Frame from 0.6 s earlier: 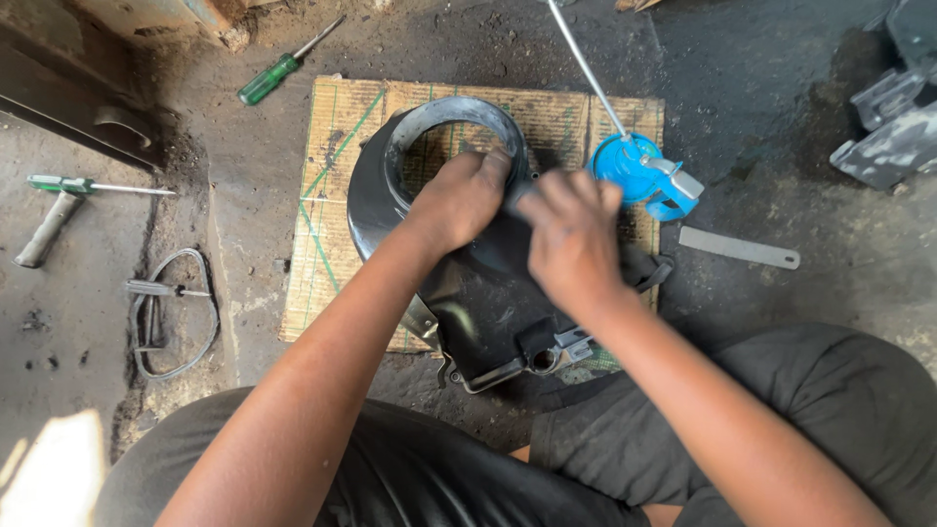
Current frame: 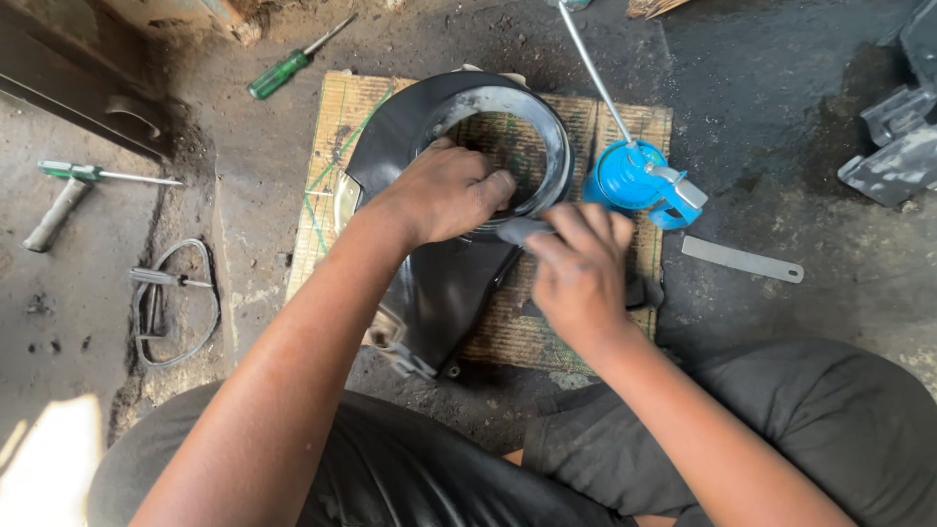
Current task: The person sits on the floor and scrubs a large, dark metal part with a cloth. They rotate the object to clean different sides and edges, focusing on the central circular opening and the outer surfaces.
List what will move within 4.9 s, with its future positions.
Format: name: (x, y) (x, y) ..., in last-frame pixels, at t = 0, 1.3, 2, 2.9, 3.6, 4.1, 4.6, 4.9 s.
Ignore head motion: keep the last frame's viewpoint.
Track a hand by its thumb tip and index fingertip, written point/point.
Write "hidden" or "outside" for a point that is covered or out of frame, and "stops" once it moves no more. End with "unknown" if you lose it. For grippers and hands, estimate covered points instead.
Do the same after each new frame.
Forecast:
dark metal housing with round opening: (439, 212) (416, 192) (408, 177) (414, 180) (413, 181) (410, 174) (452, 141) (446, 138)
grey cloth rag: (527, 233) (561, 247) (576, 246) (612, 296) (610, 295) (618, 281) (564, 268) (556, 271)
left hand: (499, 196)/(494, 207) (518, 203)/(499, 211) (537, 225)/(485, 240) (541, 207)/(527, 228) (541, 208)/(528, 214) (547, 222)/(524, 216) (536, 212)/(491, 245) (540, 205)/(512, 234)
right hand: (542, 253)/(526, 239) (576, 223)/(565, 200) (593, 238)/(586, 210) (553, 270)/(551, 237) (537, 275)/(549, 228) (538, 249)/(553, 206) (568, 282)/(556, 240) (562, 253)/(554, 207)

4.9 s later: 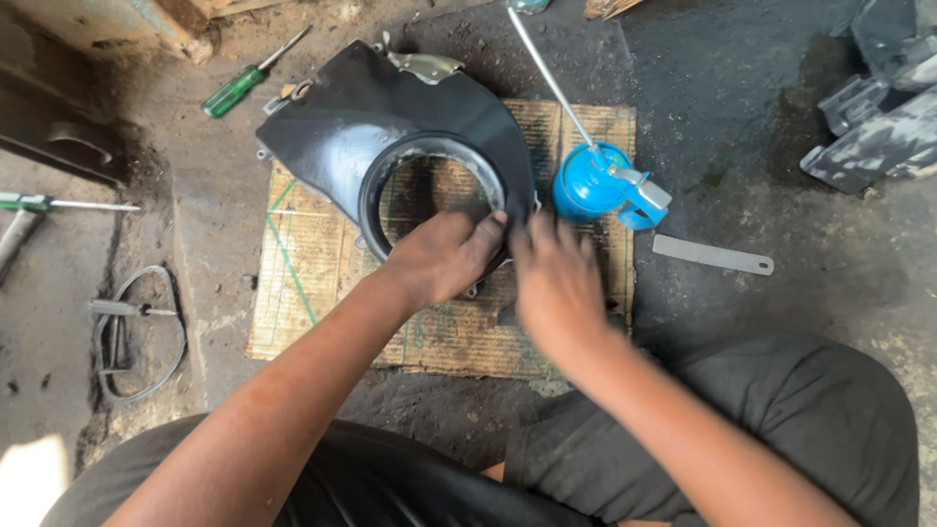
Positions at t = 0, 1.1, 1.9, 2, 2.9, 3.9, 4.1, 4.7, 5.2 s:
dark metal housing with round opening: (406, 152) (397, 156) (380, 152) (375, 153) (379, 194) stops
grey cloth rag: (524, 278) (555, 299) (581, 305) (563, 296) (549, 359) (513, 365) (518, 364) (526, 365) (528, 392)
left hand: (502, 214)/(479, 244) (497, 208)/(489, 217) (489, 196)/(495, 198) (484, 190)/(494, 197) (524, 321)/(534, 312) (502, 291)/(495, 292) (501, 290)/(495, 291) (500, 284)/(502, 282) (511, 342)/(533, 331)
right hand: (528, 259)/(517, 215) (515, 280)/(507, 257) (510, 270)/(512, 252) (498, 315)/(494, 290) (566, 305)/(557, 297) (634, 370)/(658, 339) (631, 369)/(652, 334) outside/(818, 465) (561, 387)/(542, 306)

